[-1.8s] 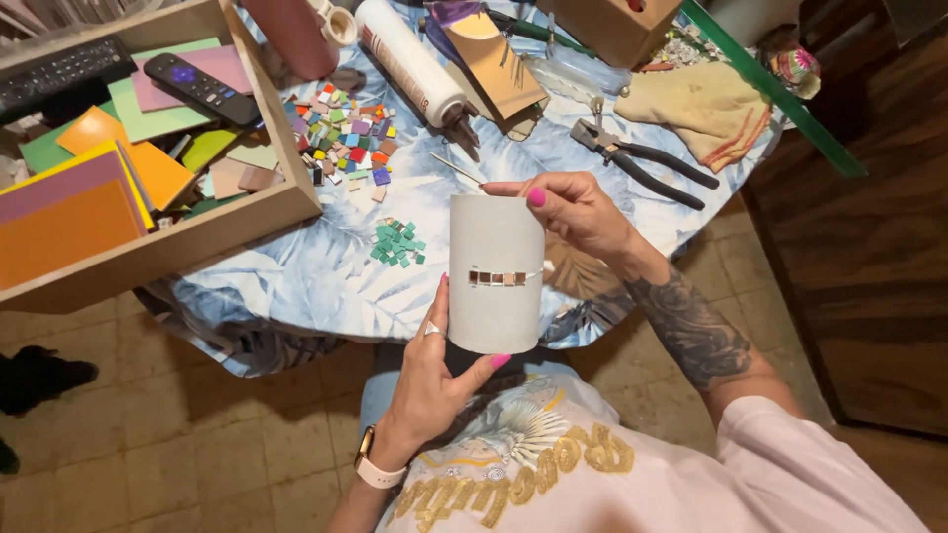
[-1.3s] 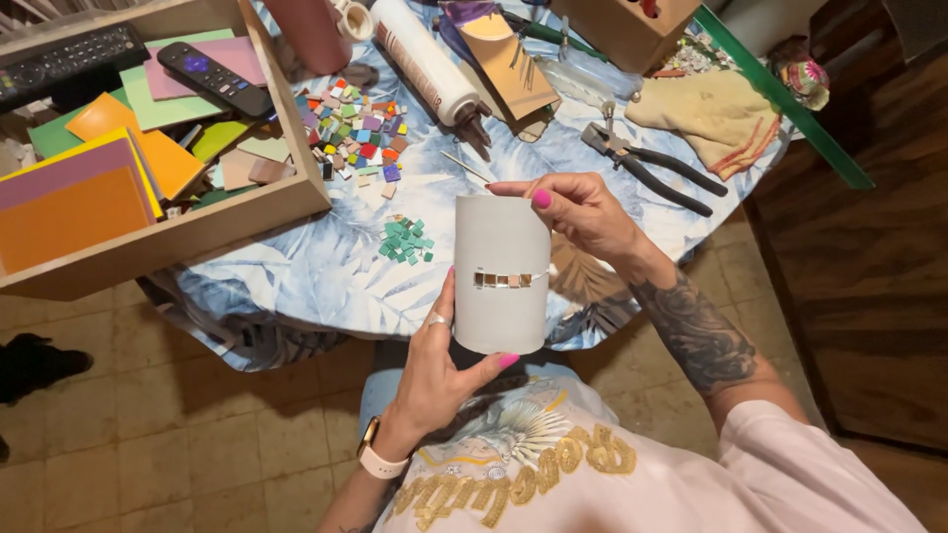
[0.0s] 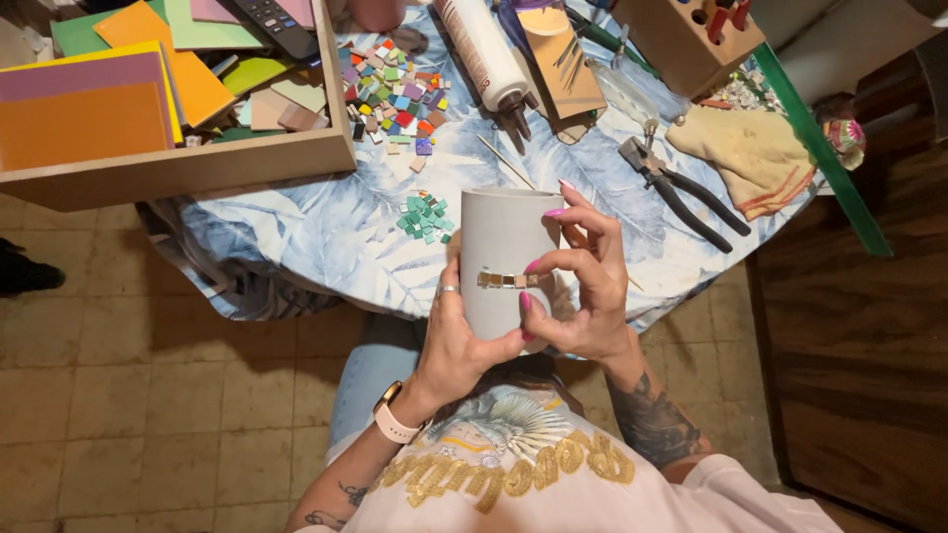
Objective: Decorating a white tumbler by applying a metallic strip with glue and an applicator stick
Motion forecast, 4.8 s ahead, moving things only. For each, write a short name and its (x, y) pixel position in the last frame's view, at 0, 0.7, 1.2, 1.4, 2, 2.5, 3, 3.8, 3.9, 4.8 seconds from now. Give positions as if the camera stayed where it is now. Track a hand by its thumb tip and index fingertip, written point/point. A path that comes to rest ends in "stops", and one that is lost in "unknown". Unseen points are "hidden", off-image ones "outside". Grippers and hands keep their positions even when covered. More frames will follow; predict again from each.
white tumbler: (508, 269) (509, 271) (510, 272) (510, 272) (506, 271) (508, 271) (505, 273) (283, 289) (282, 286) (340, 282)
left hand: (534, 343)/(473, 252) (537, 345)/(474, 251) (537, 343)/(475, 250) (537, 345)/(474, 251) (540, 342)/(475, 242) (537, 345)/(473, 247) (529, 326)/(472, 237) (329, 333)/(265, 293) (330, 333)/(272, 291) (370, 323)/(317, 278)
right hand: (518, 292)/(536, 266) (519, 290)/(542, 260) (521, 288)/(543, 261) (520, 289)/(544, 261) (526, 291)/(542, 270) (527, 288)/(541, 270) (562, 284)/(560, 243) (470, 191)/(460, 175) (464, 190)/(447, 173) (390, 228)/(395, 215)

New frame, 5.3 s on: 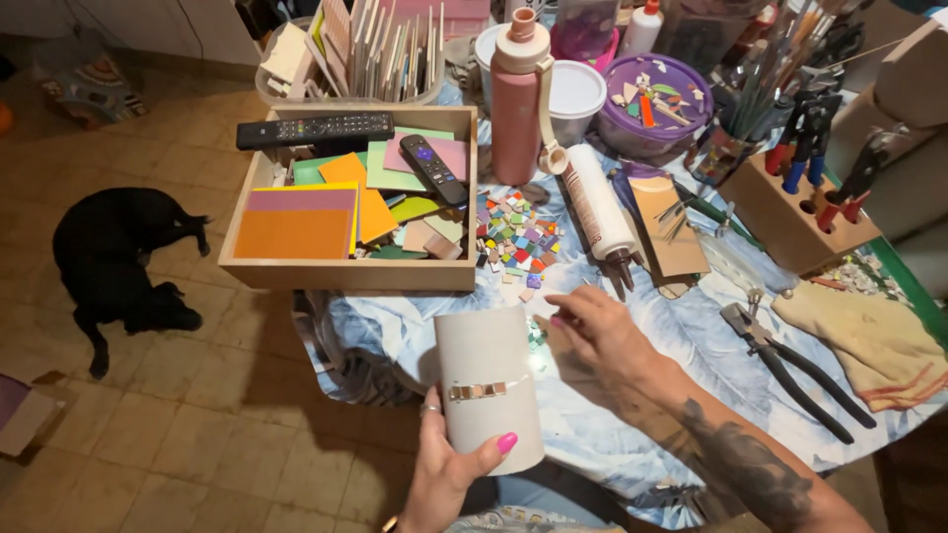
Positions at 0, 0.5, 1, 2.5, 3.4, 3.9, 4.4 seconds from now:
white tumbler: (487, 389) (563, 381) (535, 347) (509, 349) (491, 351) (481, 352) (475, 349)
small square mirror tile: hidden (638, 227) (616, 227) (559, 242) (533, 333) (508, 352) (580, 279)
left hand: (505, 440)/(470, 377) (580, 431)/(549, 366) (555, 397)/(519, 339) (530, 394)/(487, 342) (509, 400)/(475, 350) (494, 399)/(475, 347) (489, 399)/(465, 353)
right hand: (559, 321)/(548, 298) (641, 241)/(656, 190) (620, 235)/(644, 191) (573, 236)/(547, 250) (545, 340)/(554, 317) (512, 359)/(515, 344) (587, 286)/(583, 276)

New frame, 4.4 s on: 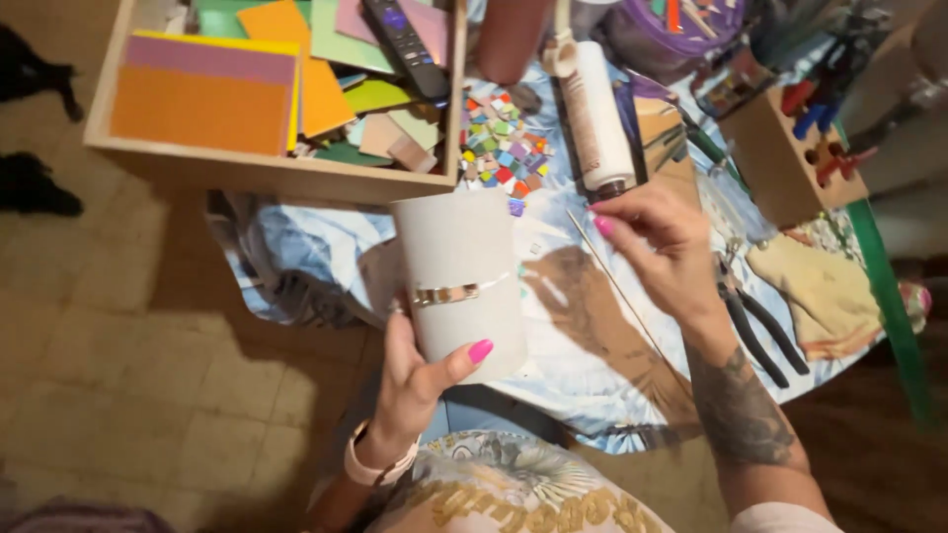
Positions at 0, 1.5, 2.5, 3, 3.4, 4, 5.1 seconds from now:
small square mirror tile: (591, 212) (562, 230) (486, 292) stops
right hand: (599, 222)/(595, 209) (576, 242)/(579, 209) (501, 300)/(500, 271) (492, 303)/(501, 284) (495, 303)/(500, 284) (491, 301)/(499, 282) (493, 301)/(495, 274)

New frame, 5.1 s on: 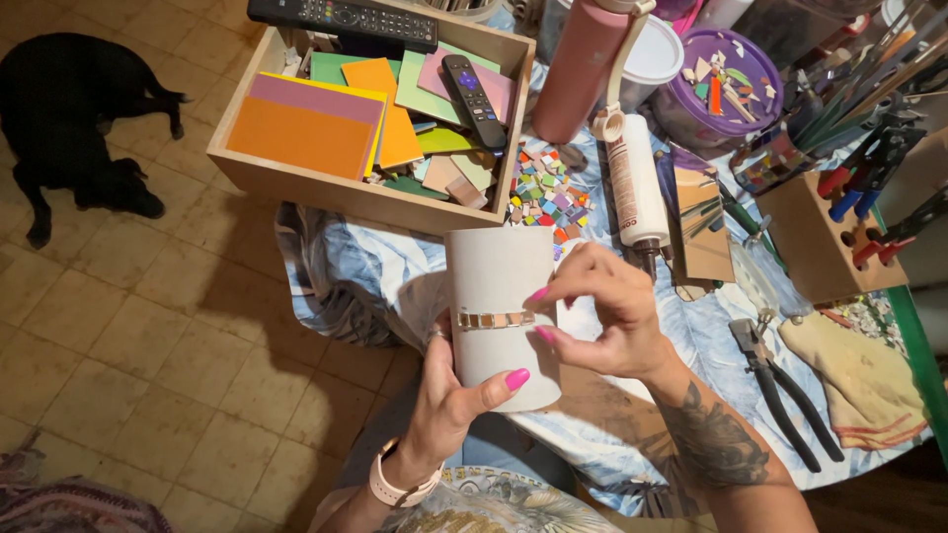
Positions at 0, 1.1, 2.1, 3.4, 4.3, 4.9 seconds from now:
white tumbler: (504, 318) (503, 319) (505, 325) (506, 328) (504, 330) (446, 323)
small square mirror tile: (527, 317) (527, 319) (535, 326) (535, 329) (533, 331) (473, 325)
left hand: (517, 379)/(486, 309) (517, 379)/(488, 314) (520, 382)/(491, 320) (523, 388)/(486, 313) (521, 390)/(487, 316) (468, 389)/(422, 309)
right hand: (532, 324)/(536, 300) (537, 338)/(536, 319) (548, 340)/(543, 323) (540, 335)/(552, 318) (538, 333)/(549, 320) (638, 285)/(644, 273)

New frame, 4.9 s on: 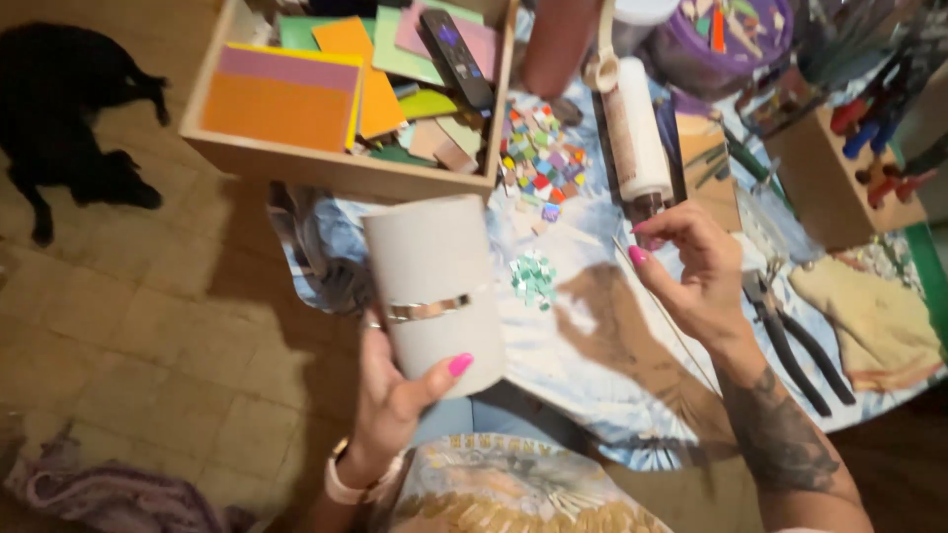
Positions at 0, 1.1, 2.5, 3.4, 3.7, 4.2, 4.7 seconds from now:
white tumbler: (436, 299) (428, 310) (456, 317) (471, 305) (504, 281) (510, 277) (513, 279)
small square mirror tile: (464, 299) (454, 309) (482, 317) (499, 305) (531, 286) stops
small square mirror tile: hidden hidden hidden (553, 253) (569, 254) (578, 248) (574, 244)
left hand: (460, 365)/(411, 286) (453, 365)/(416, 320) (477, 374)/(436, 307) (490, 364)/(449, 290) (531, 339)/(479, 257) (530, 332)/(490, 260) (532, 336)/(494, 261)
right hand: (635, 245)/(642, 232) (520, 283)/(519, 278) (563, 268)/(562, 264) (560, 247)/(571, 240) (573, 263)/(579, 250) (589, 245)/(591, 218) (589, 247)/(577, 232)

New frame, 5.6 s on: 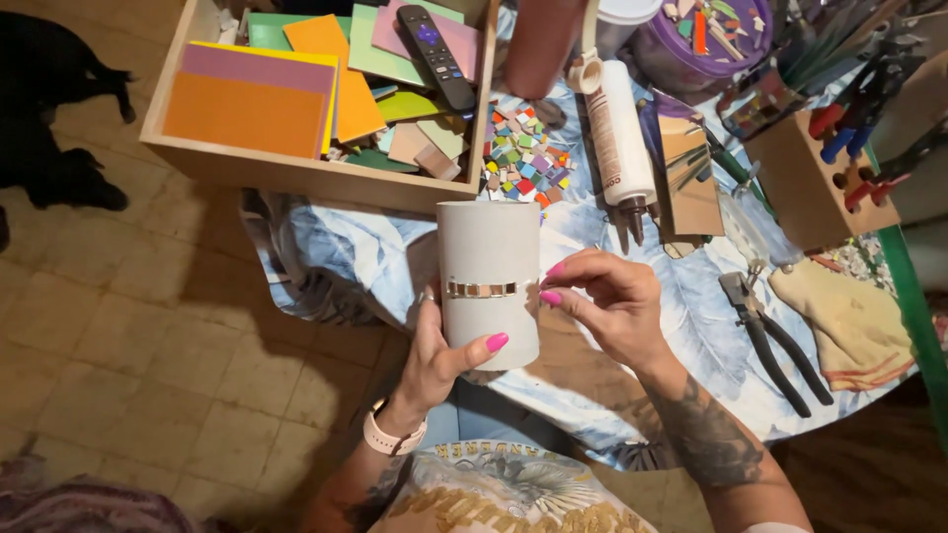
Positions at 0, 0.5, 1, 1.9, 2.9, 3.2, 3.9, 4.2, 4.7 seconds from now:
small square mirror tile: (541, 287) (503, 292) (503, 287) (506, 291) (507, 292) (507, 291) (508, 292) (514, 295) (528, 285)
left hand: (509, 340)/(477, 272) (491, 346)/(468, 277) (488, 348)/(465, 279) (494, 346)/(471, 278) (496, 345)/(475, 282) (495, 348)/(475, 284) (493, 348)/(473, 282) (502, 353)/(479, 285) (527, 352)/(477, 289)
right hand: (549, 295)/(554, 276) (509, 296)/(513, 280) (511, 302)/(521, 269) (507, 295)/(514, 282) (508, 298)/(512, 285) (507, 298)/(514, 285) (507, 298)/(514, 285) (528, 300)/(536, 270) (573, 287)/(580, 262)

